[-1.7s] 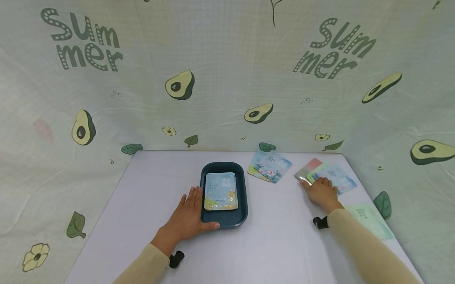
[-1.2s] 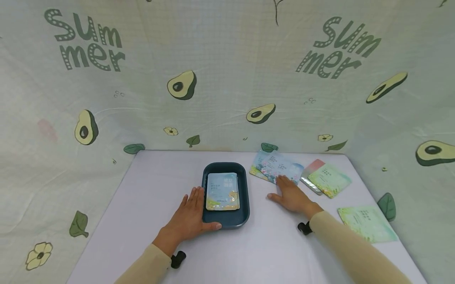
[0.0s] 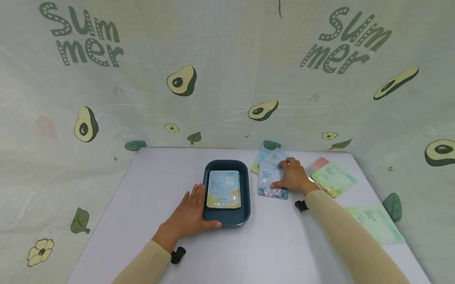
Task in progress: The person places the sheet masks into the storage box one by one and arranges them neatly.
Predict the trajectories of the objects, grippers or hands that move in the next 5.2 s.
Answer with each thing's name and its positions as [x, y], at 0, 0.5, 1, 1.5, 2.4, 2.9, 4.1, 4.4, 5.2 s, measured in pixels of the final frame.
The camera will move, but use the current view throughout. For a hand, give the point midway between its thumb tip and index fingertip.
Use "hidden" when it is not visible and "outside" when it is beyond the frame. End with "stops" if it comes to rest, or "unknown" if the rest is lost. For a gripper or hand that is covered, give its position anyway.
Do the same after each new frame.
blue floral sheet mask packet: [272, 181] [272, 181] [272, 181] [273, 177] [270, 172] [256, 168] [222, 184] [221, 185] [223, 189]
right hand: [278, 176] [279, 174] [279, 174] [277, 168] [279, 163] [267, 160] [229, 176] [228, 178] [236, 171]

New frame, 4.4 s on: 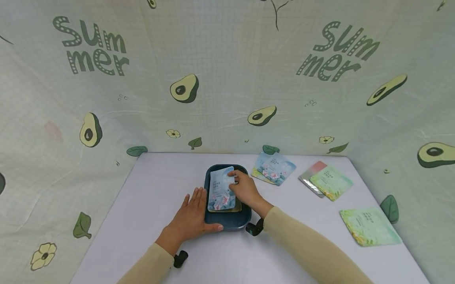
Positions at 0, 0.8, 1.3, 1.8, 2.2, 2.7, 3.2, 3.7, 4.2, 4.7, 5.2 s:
blue floral sheet mask packet: [277, 169] [277, 169] [277, 169] [281, 168] [280, 175] [277, 177] [277, 179] [275, 180] [274, 181] [272, 175] [270, 170]
right hand: [229, 181] [236, 175] [262, 173] [264, 183] [269, 199] [281, 177] [283, 176] [282, 176] [278, 174] [279, 168] [279, 161]

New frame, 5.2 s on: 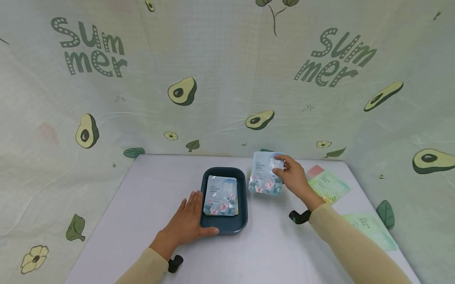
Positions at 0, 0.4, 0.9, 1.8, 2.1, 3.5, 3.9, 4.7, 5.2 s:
blue floral sheet mask packet: [267, 174] [258, 173] [237, 179] [220, 194] stops
blue and yellow sheet mask packet: [265, 168] [265, 168] [265, 168] [265, 168] [265, 168] [273, 177] [276, 189] stops
right hand: [277, 165] [268, 165] [245, 169] [227, 182] [232, 179] [267, 195] [272, 207] [279, 188] [280, 186]

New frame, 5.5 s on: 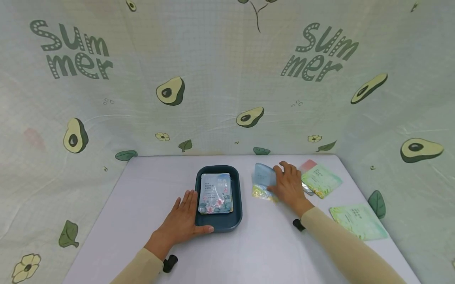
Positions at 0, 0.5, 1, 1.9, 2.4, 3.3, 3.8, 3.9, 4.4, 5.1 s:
blue and yellow sheet mask packet: [265, 182] [266, 179] [266, 183] [262, 172] [239, 174] [213, 190] stops
right hand: [274, 180] [272, 172] [273, 173] [271, 161] [247, 163] [221, 179] [233, 173] [242, 173] [303, 182] [310, 185]

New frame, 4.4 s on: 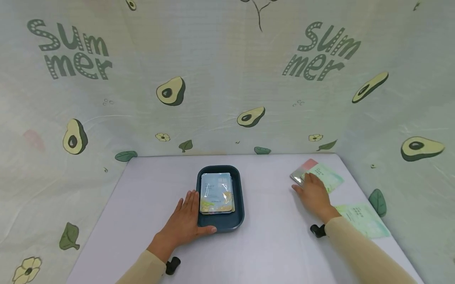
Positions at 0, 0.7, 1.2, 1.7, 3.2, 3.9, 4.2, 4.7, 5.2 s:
green floral sheet mask packet: [326, 177] [321, 176] [284, 174] [265, 189] [267, 189] [263, 191] stops
right hand: [304, 182] [311, 185] [281, 188] [270, 197] [273, 183] [270, 182] [271, 182] [268, 185] [268, 180]

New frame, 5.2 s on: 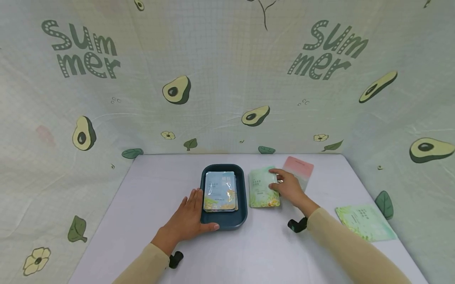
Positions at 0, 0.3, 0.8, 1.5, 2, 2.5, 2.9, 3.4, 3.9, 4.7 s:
green floral sheet mask packet: [264, 187] [266, 180] [256, 176] [230, 182] [219, 186] stops
pink and silver sheet mask packet: [298, 173] [298, 173] [298, 173] [298, 173] [298, 173] [298, 173] [298, 173] [296, 172] [288, 177] [272, 188]
right hand: [272, 179] [274, 172] [264, 168] [238, 174] [227, 178] [228, 180] [242, 170] [283, 179] [284, 188] [281, 184]

